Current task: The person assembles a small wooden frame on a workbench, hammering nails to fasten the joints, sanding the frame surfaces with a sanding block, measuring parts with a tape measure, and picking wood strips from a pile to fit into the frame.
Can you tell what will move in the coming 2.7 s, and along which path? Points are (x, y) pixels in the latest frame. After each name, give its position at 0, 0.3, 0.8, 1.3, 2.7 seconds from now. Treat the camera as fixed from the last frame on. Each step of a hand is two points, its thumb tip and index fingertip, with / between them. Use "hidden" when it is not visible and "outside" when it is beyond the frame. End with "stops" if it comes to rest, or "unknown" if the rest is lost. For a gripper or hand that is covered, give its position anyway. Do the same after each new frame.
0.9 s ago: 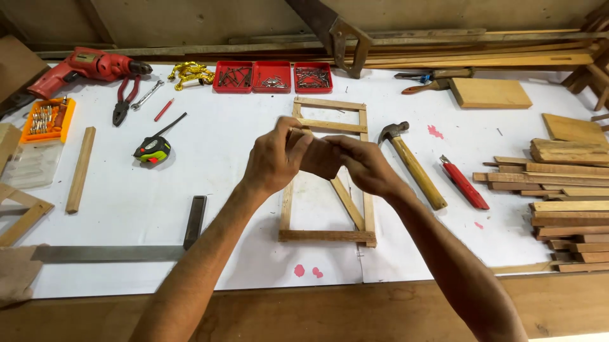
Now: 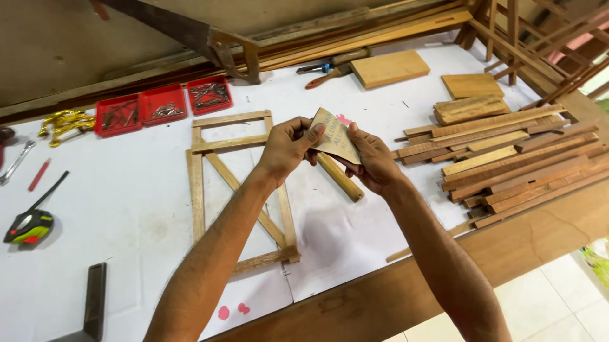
folded piece of sandpaper: (334, 136) (359, 122) (369, 133) (358, 127) (353, 130)
left hand: (322, 125)/(324, 133) (347, 111)/(336, 102) (360, 131)/(355, 121) (328, 126)/(322, 114) (203, 184)/(191, 185)
right hand: (358, 121)/(338, 140) (380, 122)/(371, 130) (377, 137)/(385, 131) (342, 134)/(353, 122) (274, 174)/(284, 153)

